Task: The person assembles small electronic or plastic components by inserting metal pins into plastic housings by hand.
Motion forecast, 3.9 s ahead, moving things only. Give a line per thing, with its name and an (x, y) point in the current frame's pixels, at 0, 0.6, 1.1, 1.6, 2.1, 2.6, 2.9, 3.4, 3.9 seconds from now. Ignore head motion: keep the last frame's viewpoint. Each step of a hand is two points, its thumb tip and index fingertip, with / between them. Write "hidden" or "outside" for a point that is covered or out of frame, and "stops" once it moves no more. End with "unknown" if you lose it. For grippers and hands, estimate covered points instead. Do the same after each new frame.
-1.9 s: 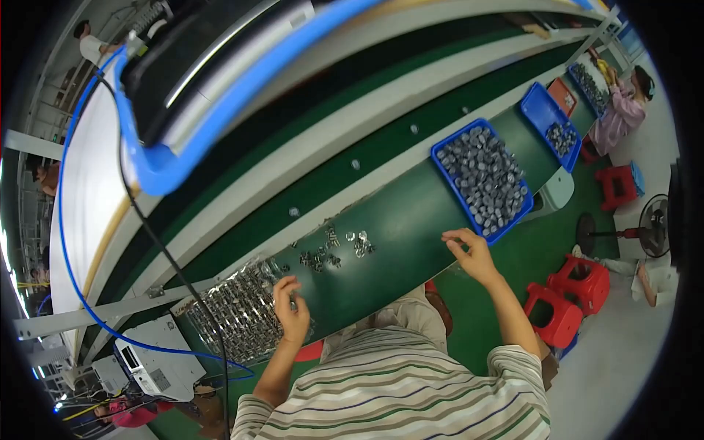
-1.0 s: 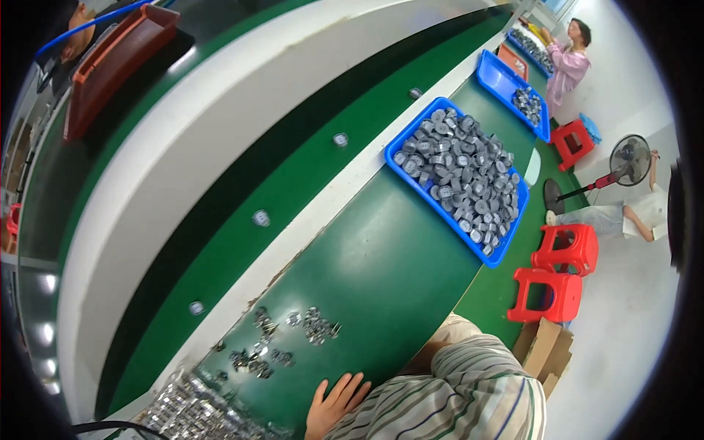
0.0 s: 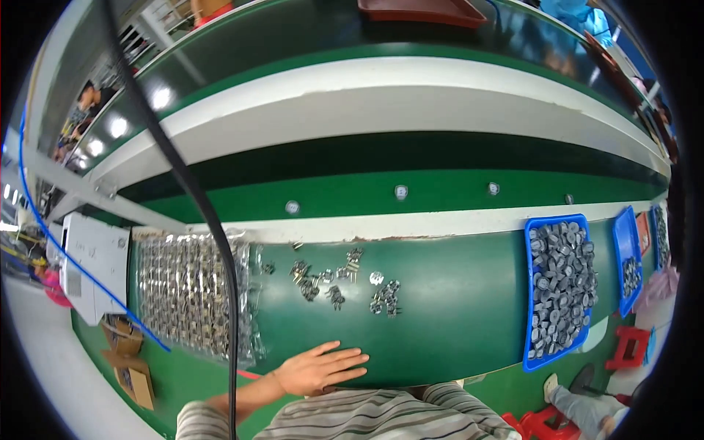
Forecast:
black cable: (198, 196) (198, 196) (317, 223) (85, 205) (64, 214) (55, 324) (123, 320) stops
grey round plastic housing: (400, 191) (400, 191) (400, 191) (400, 191) (400, 191) (400, 191) (400, 191) (341, 195) hidden
left hand: (332, 389)/(365, 368) (350, 389)/(362, 364) outside unknown
right hand: (379, 356)/(373, 344) (452, 413)/(440, 398) (428, 399)/(411, 383) unknown

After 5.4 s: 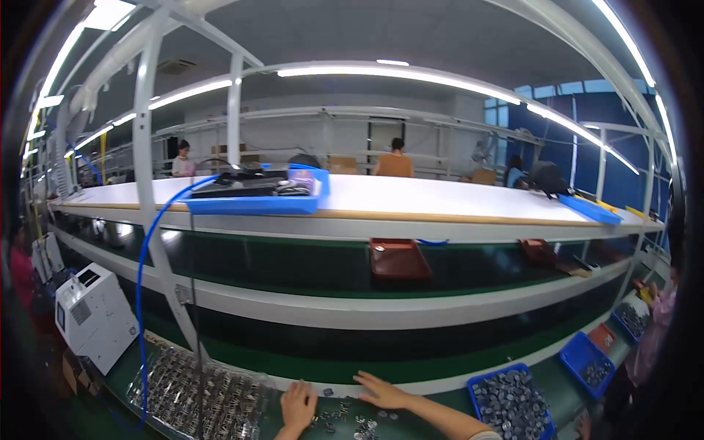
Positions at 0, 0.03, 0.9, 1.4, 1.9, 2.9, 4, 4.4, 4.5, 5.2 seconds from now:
purple glasses case: (301, 179) (301, 179) hidden hidden hidden (397, 391) (411, 382) (417, 403) (420, 390) (420, 383)
left hand: (313, 394)/(306, 386) (318, 394)/(311, 385) (309, 392)/(317, 391) (316, 398)/(319, 391) (320, 395)/(321, 387) (353, 405)/(356, 400) (414, 395)/(411, 375) (406, 383)/(427, 385) (408, 382)/(424, 376) (403, 392)/(411, 377)
right hand: (357, 397)/(353, 381) (352, 397)/(348, 380) (307, 178)/(293, 167) (275, 163)/(275, 160) (451, 209)/(460, 189) (411, 401)/(420, 395) (416, 396)/(421, 371) (429, 400)/(417, 386) (428, 396)/(417, 382) (442, 367)/(443, 346)

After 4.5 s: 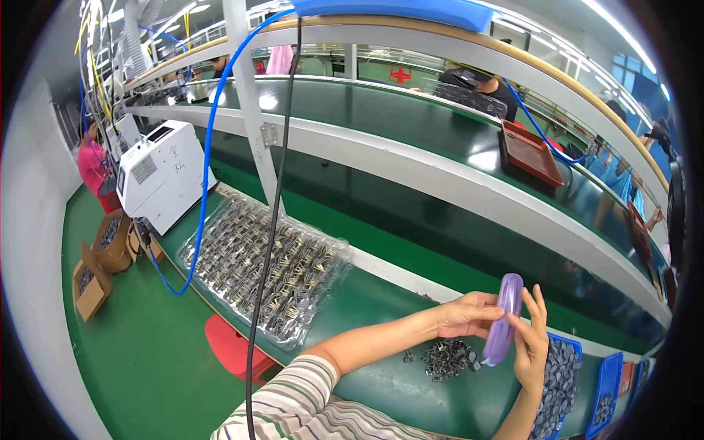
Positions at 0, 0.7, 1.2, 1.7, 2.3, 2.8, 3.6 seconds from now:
purple glasses case: (503, 319) (511, 309) (510, 303) (598, 242) outside outside outside
black-framed glasses: hidden (502, 318) (500, 311) (586, 335) (574, 327) (564, 320) (515, 338)
left hand: (501, 304)/(516, 304) (491, 315)/(502, 299) (489, 320)/(499, 296) (580, 227)/(614, 191) outside (556, 72)/(557, 59) (506, 309)/(536, 295)
right hand: (512, 332)/(511, 309) (539, 303)/(550, 277) (517, 333)/(526, 330) (592, 338)/(591, 344) (583, 328)/(583, 334) (580, 320)/(581, 325) (518, 316)/(523, 309)

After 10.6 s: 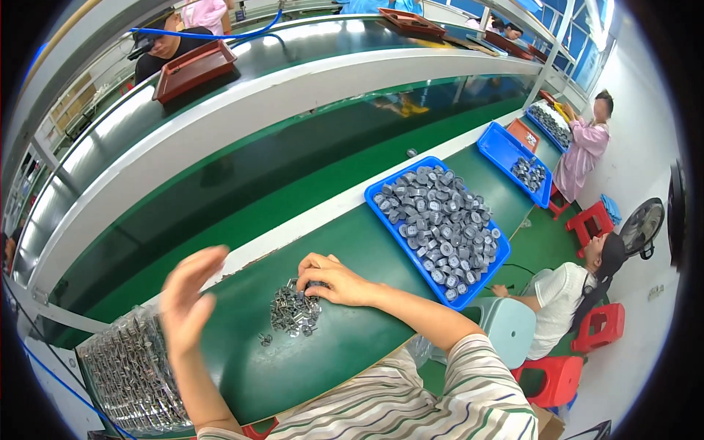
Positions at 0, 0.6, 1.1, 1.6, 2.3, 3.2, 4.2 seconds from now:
grey round plastic housing: hidden (297, 276) (297, 276) (297, 276) (297, 276) (304, 281) (304, 264)
grey round plastic housing: (411, 153) (411, 153) (411, 153) (422, 152) hidden (305, 268) (294, 267)
left hand: (215, 301)/(210, 254) (267, 231)/(273, 232) (285, 245)/(290, 241) (288, 241)/(293, 237) (278, 218)/(284, 217) (308, 282)/(315, 258) (316, 274)/(312, 252)
right hand: (308, 296)/(302, 291) (311, 280)/(307, 278) (349, 232)/(352, 217) (416, 156)/(421, 152) (298, 247)/(313, 241) (324, 277)/(322, 263) (334, 253)/(336, 248)

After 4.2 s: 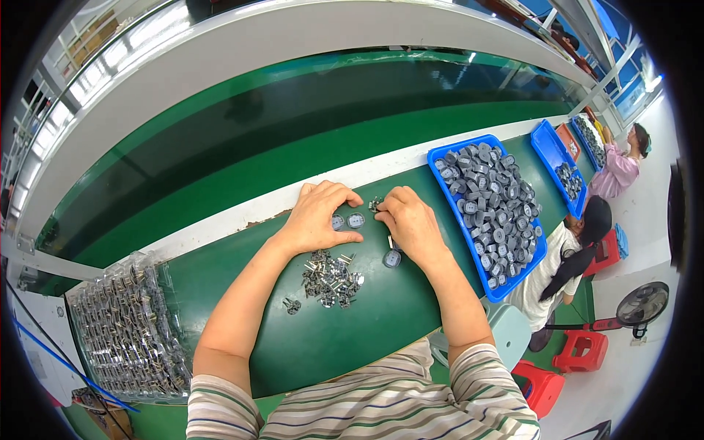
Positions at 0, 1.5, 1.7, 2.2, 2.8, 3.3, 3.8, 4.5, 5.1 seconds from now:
grey round plastic housing: (355, 221) (344, 217) (359, 215) (356, 214) (356, 216) (294, 181) (250, 156) (242, 170) (242, 170)
grey round plastic housing: (399, 241) (399, 241) (399, 241) (399, 241) (399, 241) (399, 241) (399, 241) (374, 231) (353, 223)
grey round plastic housing: (392, 258) (392, 258) (392, 258) (392, 258) (392, 258) (392, 258) (392, 258) (366, 226) (401, 207)
grey round plastic housing: (338, 222) (330, 223) (343, 216) (339, 218) (339, 219) (330, 218) (321, 217) (328, 220) (335, 223)
metal pin insert: (375, 205) (374, 202) (375, 202) (359, 215) (356, 216) (297, 179) (256, 153) (241, 167) (241, 167)
left hand: (359, 234)/(359, 208) (349, 232)/(354, 209) (357, 228)/(355, 206) (360, 229)/(357, 212) (359, 230)/(357, 212) (357, 223)/(359, 209) (259, 156)/(254, 146) (362, 220)/(354, 198) (355, 236)/(369, 209)
right hand: (382, 214)/(386, 208) (377, 200)/(381, 200) (379, 199)/(381, 195) (365, 211)/(369, 207) (364, 214)/(369, 208) (360, 210)/(366, 196) (360, 232)/(363, 222) (370, 210)/(370, 205) (411, 189)/(408, 183)

